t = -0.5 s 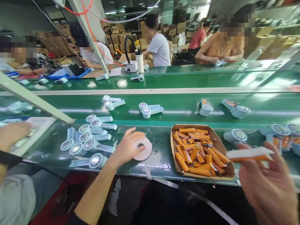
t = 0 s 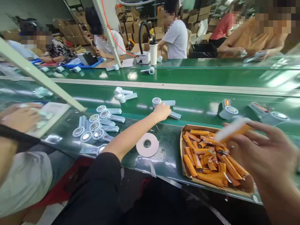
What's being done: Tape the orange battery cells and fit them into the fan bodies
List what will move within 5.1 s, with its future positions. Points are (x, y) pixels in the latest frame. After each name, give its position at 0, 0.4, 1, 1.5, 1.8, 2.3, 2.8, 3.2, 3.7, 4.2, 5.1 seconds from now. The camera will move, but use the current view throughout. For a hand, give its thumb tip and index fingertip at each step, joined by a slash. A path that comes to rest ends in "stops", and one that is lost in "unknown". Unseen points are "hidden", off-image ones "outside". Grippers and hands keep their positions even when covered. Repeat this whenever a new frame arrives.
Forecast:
white tape roll: (147, 144) (147, 144) (147, 144) (146, 148) (155, 151) (165, 147) (171, 156) (176, 170) (178, 165) (145, 150) (145, 150)
orange battery cell: (233, 130) (176, 111) (178, 114) (207, 113) stops
orange battery cell: hidden hidden hidden hidden hidden hidden (220, 160) (203, 167) (217, 159) (287, 161) (210, 97)
light blue fan body: (171, 114) (170, 114) (172, 113) (199, 112) stops
light blue fan body: (161, 102) (161, 102) (161, 102) (161, 102) (161, 102) (161, 102) (161, 102) (161, 102) (161, 102) (161, 102) (200, 102)
left hand: (163, 116)/(165, 116) (169, 110)/(168, 112) (172, 111)/(172, 108) (136, 156)/(143, 149) (149, 161)/(153, 154) (158, 158)/(164, 153) (160, 163)/(173, 160) (160, 169)/(172, 176) (169, 171)/(181, 177) (160, 133)/(163, 127) (196, 104)/(194, 105)
right hand: (224, 131)/(235, 123) (175, 112)/(174, 110) (180, 114)/(176, 111) (196, 180)/(189, 178) (169, 194)/(165, 176) (196, 151)/(191, 145) (211, 158)/(207, 139) (193, 175)/(180, 149) (206, 163)/(200, 152) (297, 158)/outside (205, 100)/(203, 97)

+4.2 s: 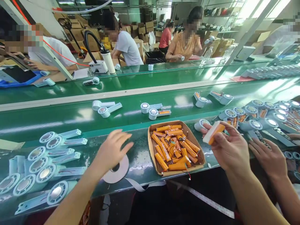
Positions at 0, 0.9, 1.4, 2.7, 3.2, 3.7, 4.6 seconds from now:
white tape roll: (116, 167) (116, 167) hidden hidden hidden (110, 176) (143, 164)
orange battery cell: (215, 133) (167, 95) hidden (187, 101) stops
light blue fan body: (150, 108) (160, 103) (161, 103) (180, 99) stops
left hand: (131, 142)/(133, 135) (159, 104)/(158, 105) (163, 98)/(160, 98) unknown
right hand: (215, 130)/(218, 121) (164, 99)/(162, 97) (159, 107)/(161, 106) (221, 203)/(216, 198) outside/(153, 192) (182, 161)/(178, 154) (167, 167)/(162, 145)

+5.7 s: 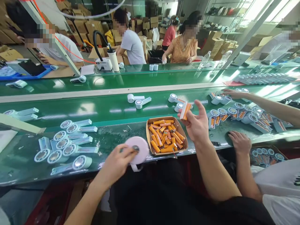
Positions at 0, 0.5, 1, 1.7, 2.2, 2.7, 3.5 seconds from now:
white tape roll: (136, 150) (127, 138) (127, 138) (127, 138) (124, 140) (131, 145) (135, 144)
orange battery cell: (186, 111) (238, 46) (177, 85) (154, 95) (165, 112) stops
orange battery cell: hidden hidden hidden hidden hidden (162, 130) (154, 133)
light blue fan body: (142, 103) (150, 97) (158, 103) (151, 101) (159, 109) stops
left hand: (126, 158)/(137, 153) (151, 105)/(146, 105) (148, 108)/(146, 104) (152, 105)/(152, 102) (119, 151)/(123, 143) (128, 156)/(132, 146) (131, 154)/(140, 146)
right hand: (182, 115)/(185, 106) (184, 108)/(180, 109) (162, 105)/(160, 98) (159, 109)/(156, 109) (158, 124)/(157, 125) (164, 131)/(162, 125) (155, 141)/(153, 127)

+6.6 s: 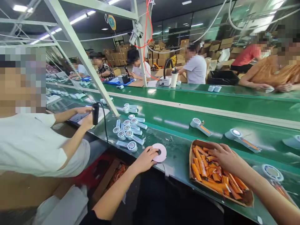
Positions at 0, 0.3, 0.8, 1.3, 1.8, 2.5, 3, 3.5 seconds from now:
white tape roll: (158, 153) (165, 149) (171, 150) (175, 159) (179, 160) (171, 161) stops
orange battery cell: hidden hidden (223, 176) (286, 173) (238, 168) (197, 156) (211, 136) (208, 103)
light blue fan body: (129, 146) (129, 146) (129, 146) (129, 146) (129, 146) (130, 144) (183, 126) (191, 126)
left hand: (155, 163)/(159, 157) (163, 160)/(166, 152) (164, 155)/(175, 153) (170, 163)/(178, 164) (173, 163)/(181, 164) (137, 145)/(131, 142) (174, 138)/(179, 131) (184, 131)/(185, 132)
right hand: (213, 154)/(206, 152) (214, 151)/(210, 151) (180, 180)/(186, 185) (202, 173)/(198, 166) (190, 171)/(196, 177) (210, 171)/(209, 167) (224, 160)/(226, 156) (202, 129)/(204, 122)

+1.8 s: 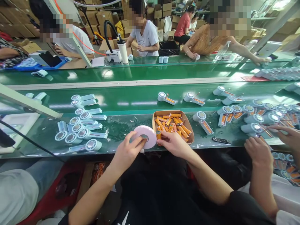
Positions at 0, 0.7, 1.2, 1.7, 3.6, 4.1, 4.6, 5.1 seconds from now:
white tape roll: (144, 137) (139, 140) (139, 140) (139, 140) (139, 140) (138, 139) (110, 126) (126, 130)
orange battery cell: (159, 136) (135, 135) (152, 105) (144, 69) (155, 92) (160, 98) stops
light blue fan body: (88, 146) (87, 147) (140, 105) (148, 103) (153, 98) (156, 101) stops
left hand: (138, 143)/(145, 140) (99, 143)/(89, 143) (137, 119)/(140, 111) (145, 109)/(147, 110) (155, 97)/(155, 95) (135, 150)/(140, 143) (117, 137)/(117, 129) (125, 139)/(129, 133)
right hand: (153, 143)/(158, 144) (167, 135)/(167, 131) (174, 121)/(175, 117) (157, 101)/(157, 95) (159, 104)/(159, 104) (161, 118)/(160, 118) (148, 175)/(150, 175) (141, 164)/(142, 160)

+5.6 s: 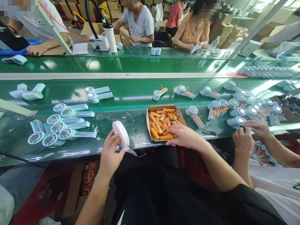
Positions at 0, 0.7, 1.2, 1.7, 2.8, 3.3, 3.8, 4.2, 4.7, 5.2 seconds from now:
white tape roll: (121, 135) (145, 136) (150, 141) (155, 154) (128, 129) (128, 129) (128, 129) (128, 129) (128, 129) (127, 131)
orange battery cell: hidden (177, 127) (179, 133) (218, 116) (198, 120) (213, 113) (184, 82) (158, 93) (162, 90) (167, 94)
light blue fan body: (72, 134) (72, 134) (72, 134) hidden hidden hidden (156, 90) (153, 93) (157, 89) (161, 93)
left hand: (125, 143)/(125, 138) (137, 143)/(146, 139) (139, 146)/(150, 147) (145, 157)/(158, 155) unknown
right hand: (163, 145)/(165, 139) (175, 127)/(175, 124) (158, 135)/(157, 132) (193, 111)/(192, 106) (190, 130)/(193, 122) (189, 125)/(189, 115) (172, 95)/(173, 88) (156, 98)/(153, 95) (162, 99)/(160, 98) (167, 109)/(168, 110)

